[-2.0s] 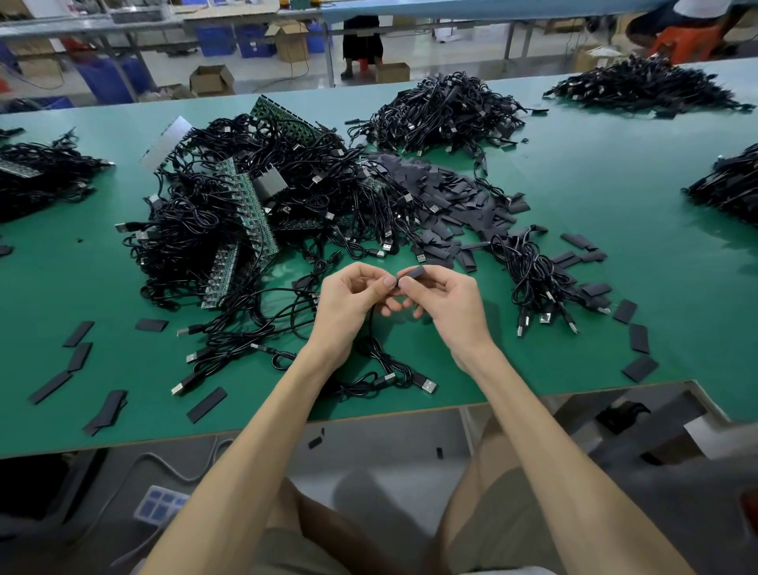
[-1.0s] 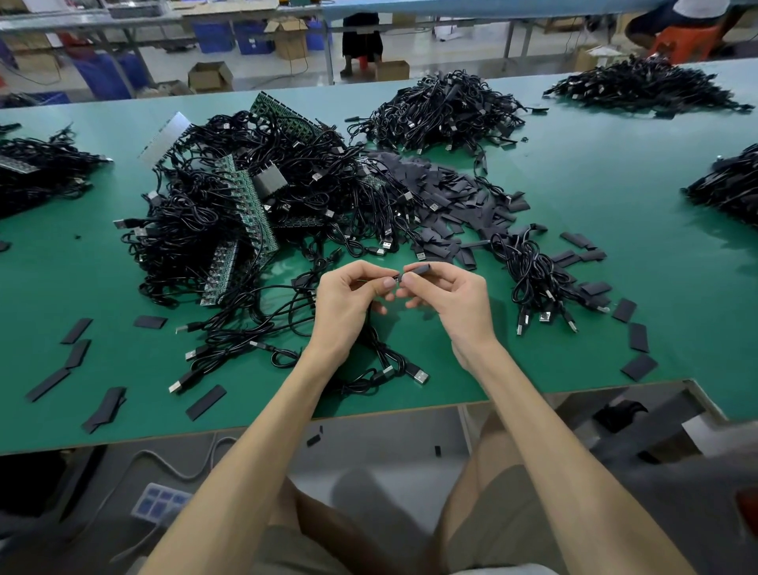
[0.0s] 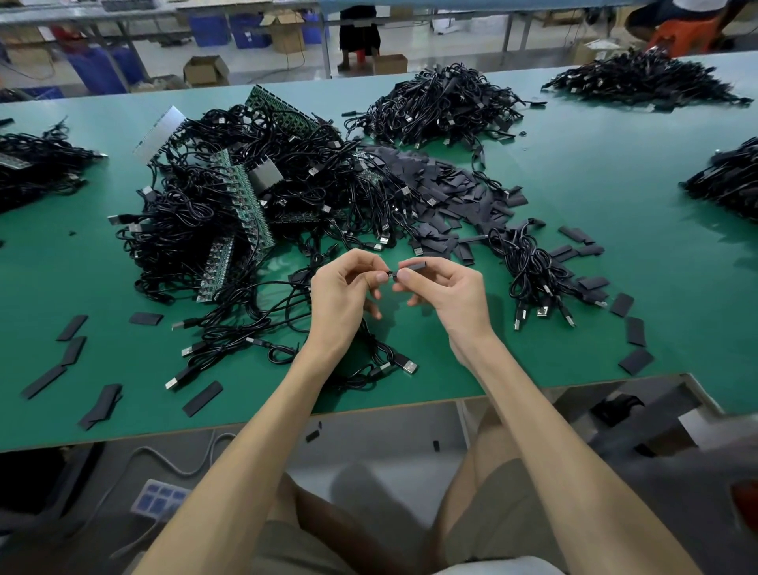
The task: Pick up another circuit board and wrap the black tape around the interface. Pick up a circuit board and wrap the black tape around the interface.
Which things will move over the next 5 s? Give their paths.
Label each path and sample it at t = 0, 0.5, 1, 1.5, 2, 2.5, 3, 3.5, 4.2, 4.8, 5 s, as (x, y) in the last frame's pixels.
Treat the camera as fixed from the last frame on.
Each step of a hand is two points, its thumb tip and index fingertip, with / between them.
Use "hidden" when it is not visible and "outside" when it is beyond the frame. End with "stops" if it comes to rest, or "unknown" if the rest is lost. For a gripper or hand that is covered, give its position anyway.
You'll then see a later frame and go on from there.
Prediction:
black USB cable with small circuit board: (370, 340) (364, 344) (362, 345) (362, 346) (362, 345) (361, 345) (362, 344) (391, 311) (510, 257) (518, 288) (518, 288)
flat black sleeve: (413, 268) (409, 282) (409, 284) (409, 285) (402, 275) (403, 275) (410, 267) (447, 250) hidden hidden hidden
green circuit board panel with attached cables: hidden hidden hidden hidden hidden hidden hidden (322, 300) (322, 300) (334, 313) (331, 309)
left hand: (379, 278)/(383, 276) (367, 283)/(381, 279) (372, 284)/(383, 281) (376, 280)/(381, 277) (374, 276)/(378, 272) (376, 277)/(380, 274) (385, 272)/(386, 272) (400, 286)/(397, 281) (500, 226)/(495, 222) (327, 271)/(323, 263) (328, 292)/(311, 285)
right hand: (399, 273)/(400, 268) (388, 284)/(390, 281) (387, 286)/(389, 280) (389, 288)/(391, 280) (392, 282)/(396, 269) (394, 282)/(396, 273) (406, 269)/(403, 264) (453, 251)/(446, 243) (428, 281)/(420, 276) (417, 277)/(415, 259) (417, 279)/(414, 262)

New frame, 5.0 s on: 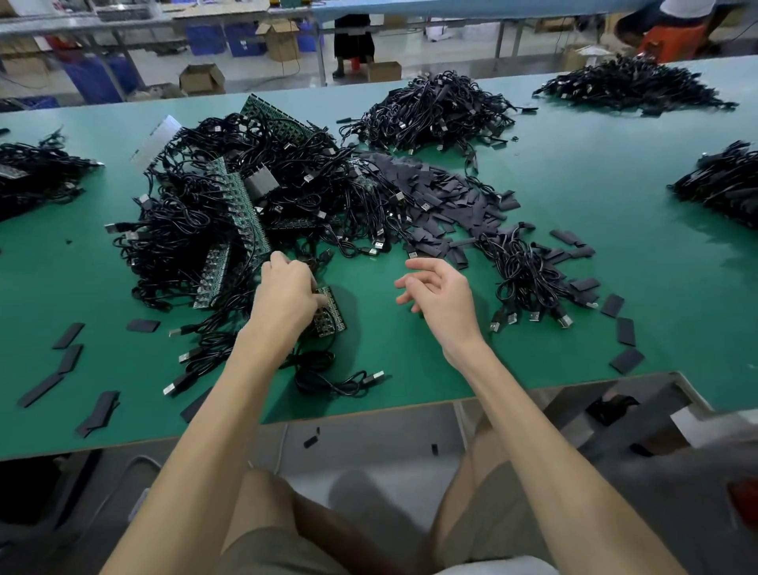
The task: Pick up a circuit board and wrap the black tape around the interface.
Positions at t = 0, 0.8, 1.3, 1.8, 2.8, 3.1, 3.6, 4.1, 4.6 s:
green circuit board panel with attached cables: (328, 313) (348, 305) (390, 299) (393, 307) (395, 310) (397, 311) (396, 305) (390, 303) (385, 312)
black USB cable with small circuit board: hidden hidden hidden hidden hidden hidden (305, 287) (434, 307) (423, 362)
left hand: (325, 296)/(307, 290) (343, 282)/(346, 270) (389, 274)/(391, 265) (394, 275)/(395, 269) (369, 274)/(388, 275) (380, 274)/(389, 273) (368, 253)/(385, 249) (422, 181)/(423, 190) (413, 253)/(413, 261)
right hand: (412, 282)/(409, 266) (381, 282)/(382, 281) (388, 285)/(402, 305) (384, 282)/(403, 303) (393, 288)/(419, 308) (395, 288)/(419, 307) (397, 282)/(414, 306) (392, 281)/(398, 302) (408, 292)/(386, 271)

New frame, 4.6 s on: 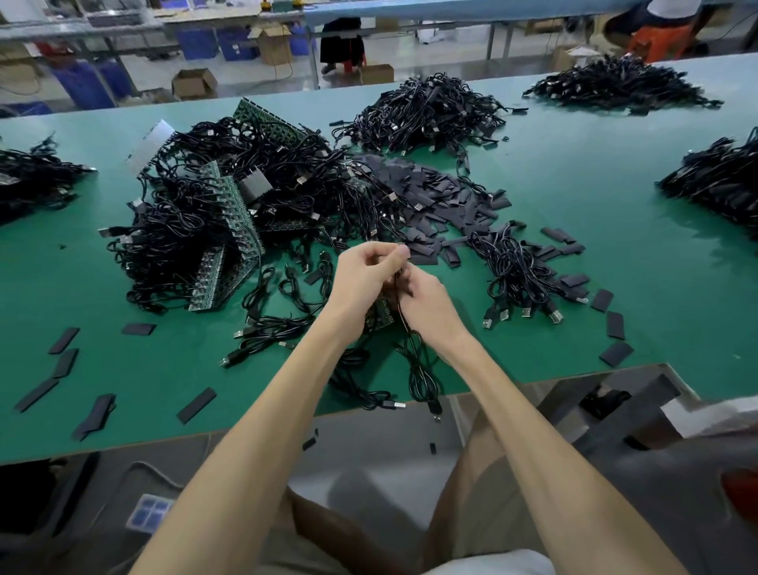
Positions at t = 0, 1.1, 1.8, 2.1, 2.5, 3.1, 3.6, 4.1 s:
green circuit board panel with attached cables: (379, 311) hidden (302, 312) stops
black USB cable with small circuit board: (417, 359) (363, 358) (361, 370) stops
flat black sleeve: hidden hidden (413, 285) (406, 280) (397, 277) (411, 272) stops
left hand: (405, 252)/(405, 260) (372, 270)/(368, 271) (390, 296)/(388, 289) (393, 296)/(390, 287) (385, 293)/(384, 286) (385, 289)/(394, 277) (391, 297)/(397, 286) (392, 300)/(397, 291)
right hand: (401, 291)/(380, 270) (404, 288)/(412, 268) (427, 269)/(415, 276) (422, 271)/(411, 279) (399, 278)/(395, 269) (405, 273)/(406, 271) stops

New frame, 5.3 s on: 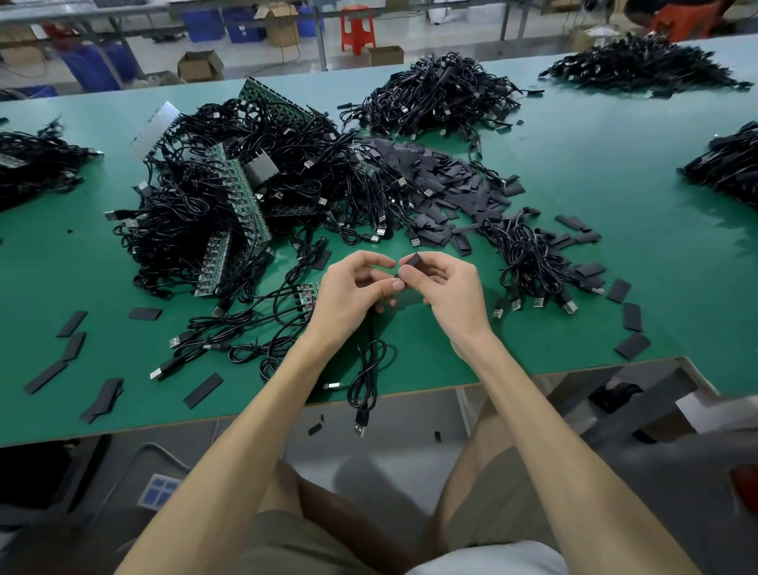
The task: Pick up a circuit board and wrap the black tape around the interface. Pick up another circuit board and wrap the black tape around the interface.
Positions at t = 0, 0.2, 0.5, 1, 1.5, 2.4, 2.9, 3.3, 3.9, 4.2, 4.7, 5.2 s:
black USB cable with small circuit board: (367, 360) (370, 360) (374, 355) (372, 353) (373, 354) (373, 355) (373, 355) (373, 355) (374, 354) (375, 354) (384, 355) (424, 339)
flat black sleeve: (410, 264) (416, 264) (431, 257) (415, 262) (421, 261) (418, 262) (415, 263) (413, 265) (412, 265) (409, 263) (427, 255) (455, 244)
left hand: (401, 283)/(394, 272) (405, 284)/(398, 273) (404, 280)/(401, 284) (400, 280)/(396, 287) (403, 281)/(401, 286) (400, 281)/(402, 288) (407, 282)/(401, 291) (403, 283)/(398, 293) (405, 284)/(396, 292) (408, 285)/(397, 292) (418, 295)/(404, 321) (431, 310)/(420, 323)
right hand: (401, 267)/(401, 263) (408, 263)/(409, 261) (421, 259)/(421, 256) (405, 265)/(406, 261) (412, 258)/(412, 263) (409, 265)/(410, 263) (406, 264)/(409, 267) (404, 266)/(406, 267) (404, 268)/(405, 263) (405, 260)/(403, 278) (425, 251)/(416, 268) (438, 238)/(413, 266)

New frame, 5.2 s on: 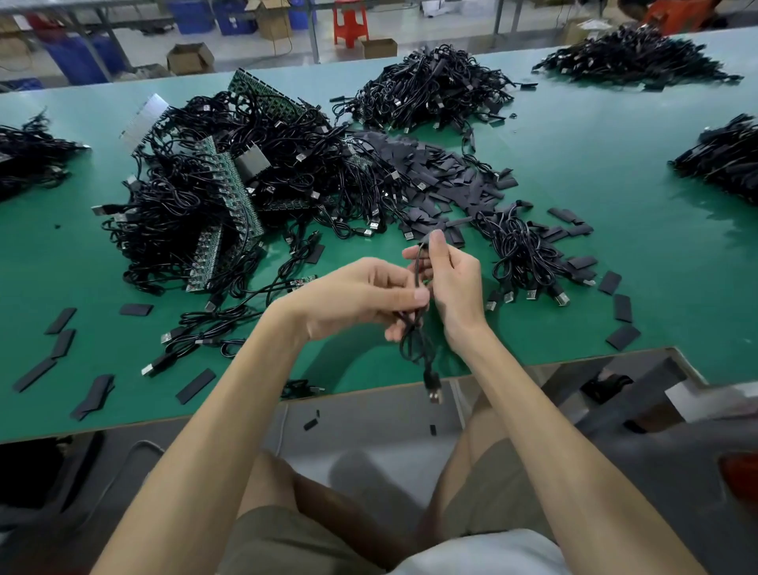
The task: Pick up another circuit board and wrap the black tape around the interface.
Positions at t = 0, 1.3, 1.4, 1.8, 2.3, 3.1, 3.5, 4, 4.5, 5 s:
green circuit board panel with attached cables: (302, 286) (310, 301) (311, 308) (318, 308) (375, 278) (388, 292) (390, 295) stops
black USB cable with small circuit board: (417, 332) (481, 257) stops
black USB cable with small circuit board: hidden hidden hidden hidden hidden hidden hidden (339, 301) (349, 302) (356, 306)
left hand: (424, 303)/(412, 316) (315, 290)/(306, 280) (319, 292)/(311, 280) (327, 293)/(307, 288) (376, 258)/(365, 256) (370, 261)/(382, 257) (366, 269)/(382, 264) (366, 261)/(375, 255) (399, 225)/(392, 229) (393, 266)/(387, 263)
right hand: (431, 231)/(406, 259) (415, 250)/(401, 259) (413, 251)/(400, 261) (412, 253)/(398, 263) (384, 261)/(382, 262) (388, 276)/(392, 284) (395, 279)/(397, 284) (390, 278)/(390, 281) (389, 268)/(386, 259) (396, 267)/(397, 263)

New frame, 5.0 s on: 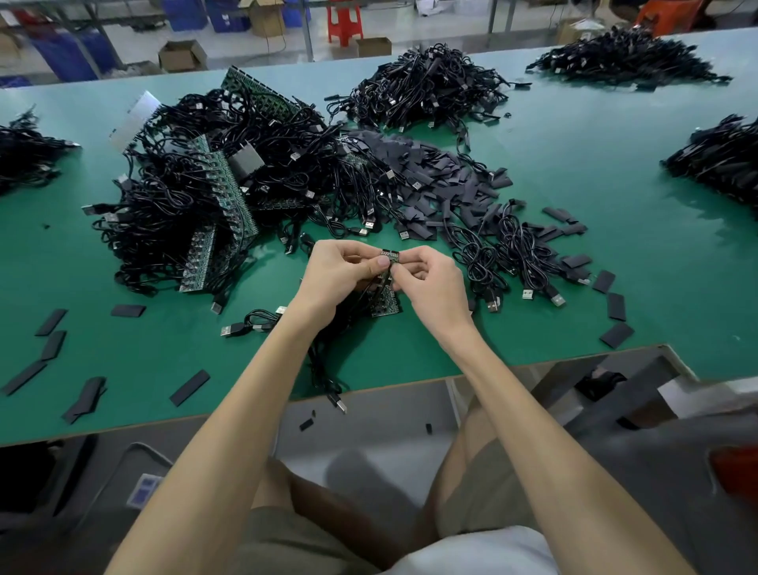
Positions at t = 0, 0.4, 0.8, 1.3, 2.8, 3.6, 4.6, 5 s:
green circuit board panel with attached cables: (384, 299) (384, 299) (384, 299) (384, 299) (383, 299) hidden (306, 296) (306, 296)
black USB cable with small circuit board: (352, 306) (351, 308) (351, 311) (351, 312) (360, 294) (409, 302) (415, 320) (414, 321)
left hand: (389, 265)/(383, 263) (381, 269)/(381, 263) (383, 273)/(379, 267) (384, 273)/(381, 268) (409, 212)/(420, 210) (409, 222)/(411, 229) (418, 235)/(421, 193) (409, 250)/(408, 224)
right hand: (392, 266)/(393, 263) (390, 267)/(395, 268) (391, 271)/(399, 276) (392, 270)/(401, 274) (380, 271)/(391, 245) (434, 227)/(409, 247) (426, 243)/(425, 246) (423, 243)/(423, 247)

